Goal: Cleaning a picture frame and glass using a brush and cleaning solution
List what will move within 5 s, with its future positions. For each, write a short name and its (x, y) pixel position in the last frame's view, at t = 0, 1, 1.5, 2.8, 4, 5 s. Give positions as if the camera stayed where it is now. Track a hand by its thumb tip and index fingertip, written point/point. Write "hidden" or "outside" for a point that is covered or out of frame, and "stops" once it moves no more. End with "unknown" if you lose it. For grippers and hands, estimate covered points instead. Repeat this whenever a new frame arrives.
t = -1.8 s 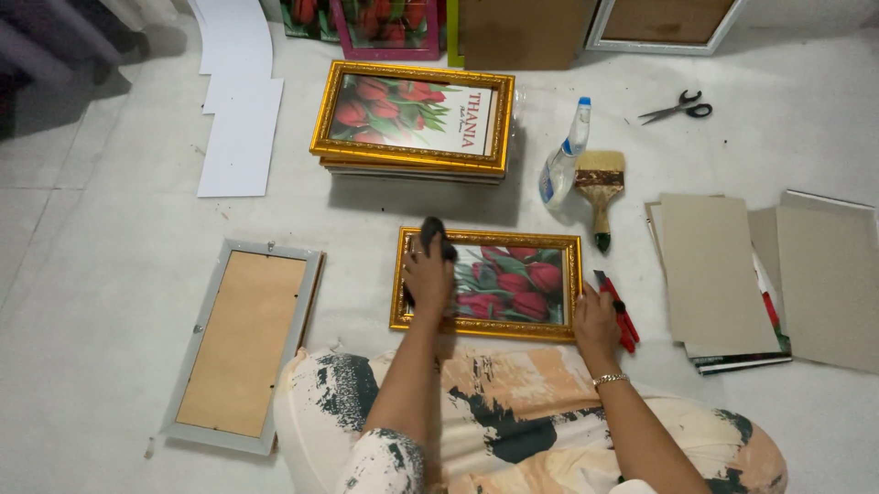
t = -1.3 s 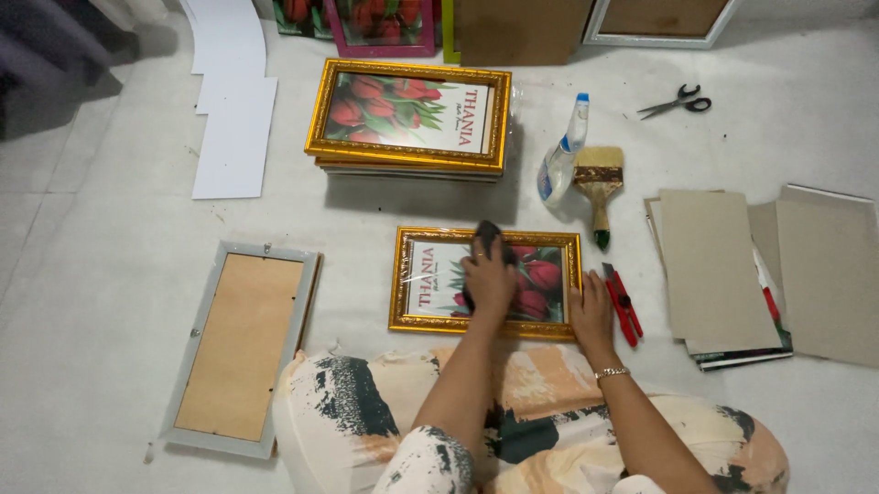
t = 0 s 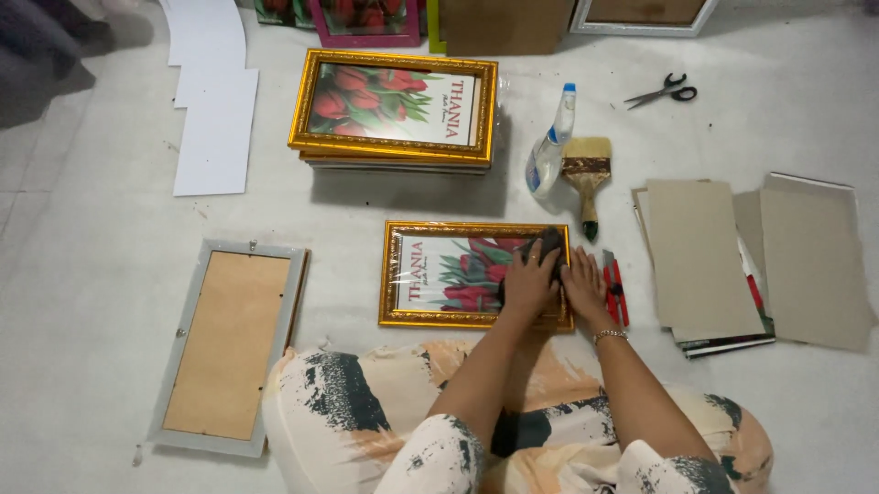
dark wiping cloth: (538, 261) (544, 268) (397, 260) (460, 284) (407, 261) (443, 247)
left hand: (550, 282)/(553, 250) (554, 297)/(561, 264) (416, 281)/(408, 249) (477, 296)/(475, 275) (439, 264)/(425, 243) (468, 247)/(447, 227)
right hand: (562, 263)/(571, 247) (577, 251)/(574, 240) (562, 256)/(571, 242) stops

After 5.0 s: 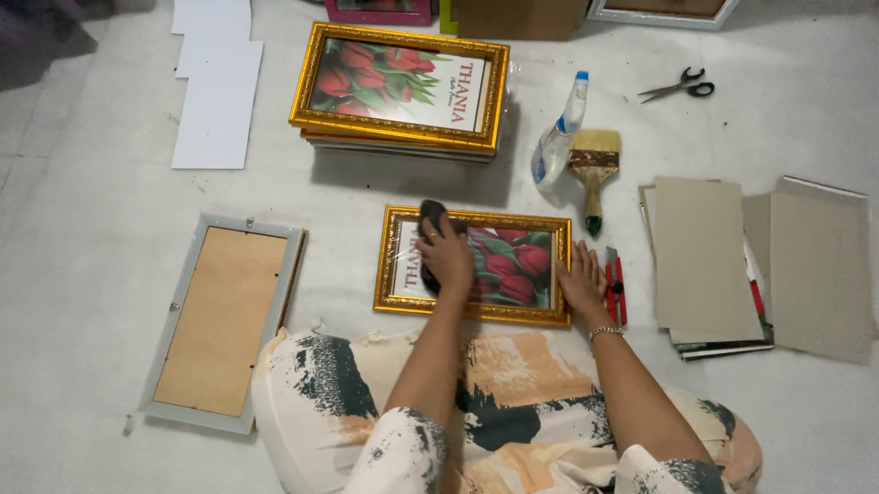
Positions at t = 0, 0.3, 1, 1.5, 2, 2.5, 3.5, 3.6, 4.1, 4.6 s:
dark wiping cloth: (437, 236) (542, 242) (421, 240) (542, 265) (409, 255) (519, 287) (532, 287) (531, 285) (412, 246) (533, 254)
left hand: (463, 237)/(443, 216) (569, 262)/(562, 232) (444, 244)/(427, 215) (546, 279)/(562, 248) (428, 268)/(414, 236) (534, 311)/(540, 280) (558, 311)/(566, 274) (550, 310)/(563, 275) (439, 254)/(423, 225) (542, 261)/(557, 237)
right hand: (558, 257)/(572, 240) (567, 253)/(574, 238) (560, 258)/(574, 240) (588, 256)/(584, 237) (562, 253)/(574, 237) (568, 253)/(575, 238) (570, 251)/(575, 237) (570, 251)/(575, 237) (566, 253)/(575, 238) (576, 248)/(577, 235)

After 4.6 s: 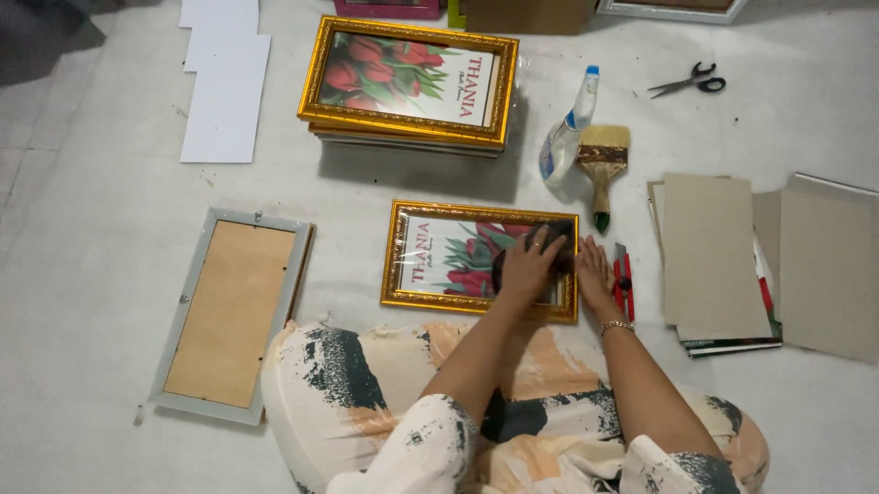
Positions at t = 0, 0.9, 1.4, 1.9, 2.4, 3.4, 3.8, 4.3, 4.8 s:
dark wiping cloth: (536, 252) (543, 233) (413, 227) (548, 264) (407, 252) (405, 280) (411, 216) (411, 276) (452, 237)
left hand: (544, 259)/(560, 235) (561, 256)/(557, 218) (432, 244)/(421, 210) (568, 280)/(569, 249) (427, 265)/(413, 235) (417, 289)/(424, 265) (419, 222)/(425, 197) (429, 295)/(438, 267) (470, 255)/(476, 225)

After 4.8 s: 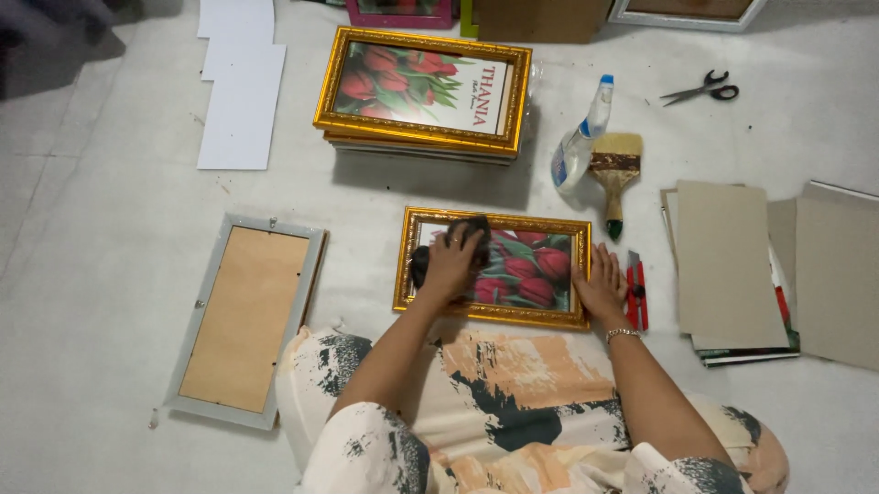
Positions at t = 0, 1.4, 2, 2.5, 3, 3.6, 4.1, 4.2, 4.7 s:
dark wiping cloth: (456, 246) (517, 239) (541, 248) (535, 307) (537, 234) (501, 256) (473, 296) (468, 294) (463, 249)
left hand: (474, 263)/(480, 233) (535, 257)/(546, 220) (561, 265)/(570, 233) (566, 335)/(580, 308) (555, 237)/(569, 217) (522, 269)/(536, 246) (501, 319)/(511, 287) (489, 324)/(503, 287) (479, 261)/(485, 230)
right hand: (572, 261)/(591, 243) (574, 259)/(587, 243) (582, 256)/(585, 242) (598, 252)/(589, 236) (611, 254)/(604, 236) (583, 255)/(587, 239) stops

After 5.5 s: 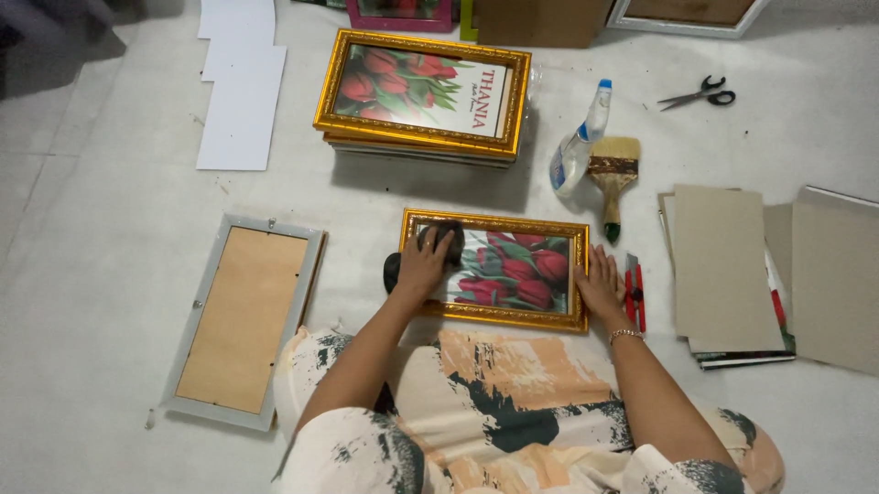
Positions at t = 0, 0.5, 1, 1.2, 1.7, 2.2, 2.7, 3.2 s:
dark wiping cloth: (429, 250) (416, 253) (410, 279) (404, 299) (414, 226) (423, 295) (549, 301) (546, 244)
left hand: (443, 267)/(451, 233) (431, 266)/(423, 230) (426, 292)/(421, 255) (415, 315)/(421, 281) (428, 236)/(426, 203) (444, 319)/(456, 282) (575, 324)/(590, 290) (567, 242)/(577, 224)
right hand: (575, 262)/(589, 243) (573, 264)/(590, 245) (573, 263)/(589, 244) (573, 262)/(589, 244) (571, 265)/(590, 245) (577, 261)/(590, 242) (611, 252)/(600, 237) (602, 261)/(604, 243)

